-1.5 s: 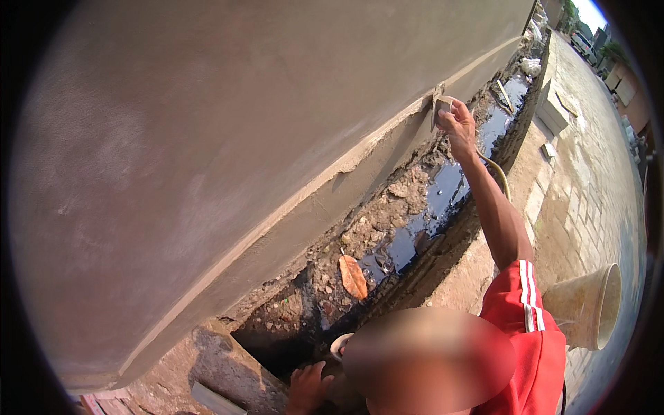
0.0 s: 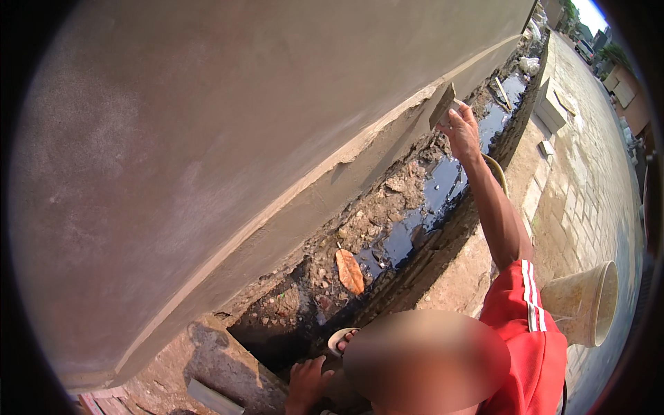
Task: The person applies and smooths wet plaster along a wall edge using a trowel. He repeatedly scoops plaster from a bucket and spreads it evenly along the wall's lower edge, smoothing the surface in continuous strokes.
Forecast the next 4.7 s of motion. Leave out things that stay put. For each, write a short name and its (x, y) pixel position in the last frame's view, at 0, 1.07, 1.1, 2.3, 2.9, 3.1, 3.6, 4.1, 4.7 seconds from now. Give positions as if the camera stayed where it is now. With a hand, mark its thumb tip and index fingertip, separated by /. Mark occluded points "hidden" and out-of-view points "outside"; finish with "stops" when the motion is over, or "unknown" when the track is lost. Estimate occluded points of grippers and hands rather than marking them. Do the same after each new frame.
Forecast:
small rectangular plastering trowel: (443, 106) (354, 195) (363, 189) (449, 114) (428, 103) (411, 125) (449, 88) (412, 128) (438, 99)
right hand: (446, 109)/(446, 99) (371, 199)/(356, 176) (382, 192)/(365, 169) (454, 117)/(456, 100) (438, 101)/(433, 87) (427, 118)/(418, 102) (456, 86)/(453, 75) (427, 120)/(419, 105) (446, 103)/(447, 92)

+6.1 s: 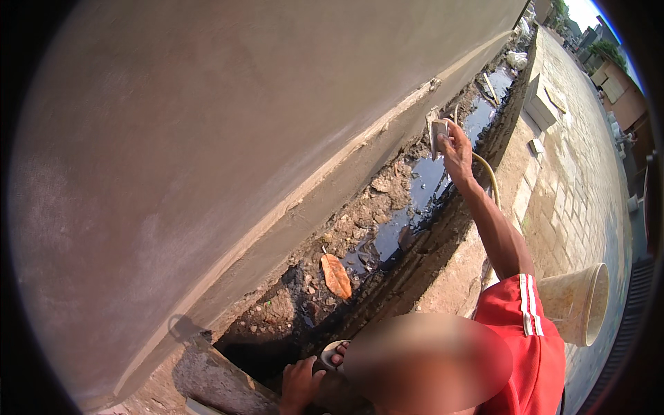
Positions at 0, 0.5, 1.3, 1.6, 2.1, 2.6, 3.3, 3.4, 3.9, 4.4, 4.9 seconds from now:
small rectangular plastering trowel: (436, 134) (448, 91) (458, 90) (450, 90) (405, 143) (456, 84) (443, 92) (436, 96) (389, 145) (443, 93) (388, 134)
right hand: (441, 134)/(444, 118) (457, 90)/(455, 77) (467, 87)/(462, 74) (459, 87)/(454, 74) (422, 133)/(412, 114) (465, 82)/(462, 71) (452, 89)/(450, 78) (449, 92)/(445, 80) (414, 137)/(407, 115) (452, 98)/(452, 86) (401, 143)/(404, 124)

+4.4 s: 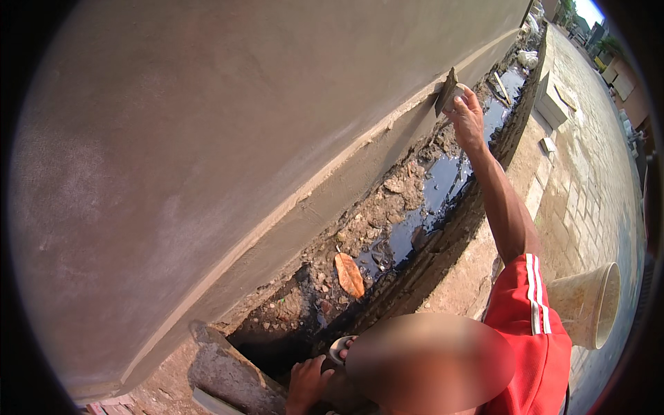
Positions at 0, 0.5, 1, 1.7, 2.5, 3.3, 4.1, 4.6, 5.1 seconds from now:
small rectangular plastering trowel: (447, 92) (393, 133) (414, 145) (419, 161) (328, 211) (389, 143) (414, 164) (448, 88) (395, 134)
right hand: (456, 98)/(456, 85) (405, 142)/(408, 123) (421, 155)/(423, 134) (426, 166)/(430, 146) (354, 201)/(345, 173) (394, 142)/(404, 140) (421, 163)/(426, 151) (460, 89)/(458, 76) (410, 134)/(408, 116)

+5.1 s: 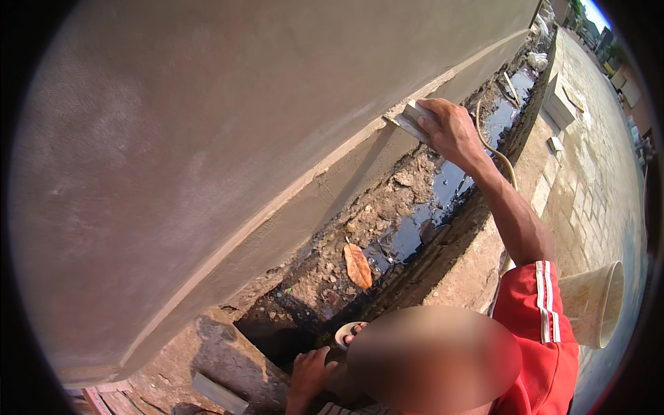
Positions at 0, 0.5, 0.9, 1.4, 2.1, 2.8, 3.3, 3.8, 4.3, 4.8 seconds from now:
small rectangular plastering trowel: (410, 120) (433, 125) (457, 88) (391, 132) (374, 150) (365, 202) (341, 175) (438, 97) (428, 125) (387, 173)
right hand: (424, 120)/(422, 103) (441, 130)/(440, 109) (462, 93)/(463, 82) (398, 146)/(400, 125) (383, 167)/(385, 145) (384, 208)/(363, 198) (367, 160)/(342, 153) (454, 95)/(435, 83) (431, 135)/(435, 123) (394, 180)/(398, 167)

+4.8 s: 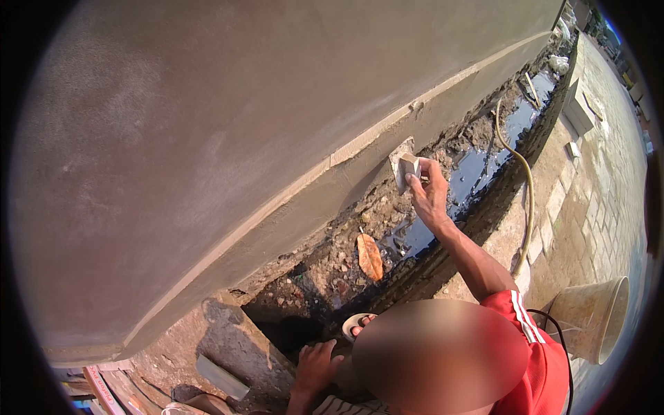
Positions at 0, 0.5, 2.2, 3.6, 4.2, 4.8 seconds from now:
small rectangular plastering trowel: (405, 165) (378, 181) (388, 142) (467, 116) (430, 114) (422, 136)
left hand: (342, 358)/(332, 341) (339, 361)/(329, 344) (334, 371)/(332, 351) (336, 369)/(333, 350) (333, 372)/(331, 353) (331, 371)/(329, 352)
right hand: (411, 172)/(416, 159) (382, 190)/(389, 176) (409, 129)/(385, 120) (475, 122)/(478, 107) (441, 113)/(441, 98) (428, 143)/(431, 123)

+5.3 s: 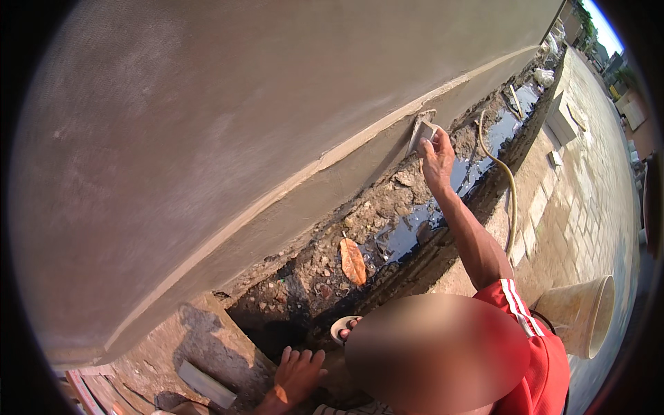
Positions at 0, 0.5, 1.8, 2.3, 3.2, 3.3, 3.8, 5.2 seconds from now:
small rectangular plastering trowel: (422, 132) (408, 139) (351, 167) (332, 198) (472, 88) (469, 88) (424, 119) (402, 145)
left hand: (324, 373)/(322, 354) (325, 375)/(321, 357) (323, 383)/(318, 366) (319, 385)/(314, 367) (317, 378)/(313, 360) (318, 378)/(314, 361) (316, 382)/(312, 366) (315, 378)/(310, 360)
right hand: (426, 140)/(432, 126) (410, 148)/(416, 133) (355, 185)/(362, 166) (341, 213)/(346, 192) (480, 87)/(480, 75) (478, 87)/(477, 75) (436, 117)/(433, 102) (408, 139)/(407, 144)

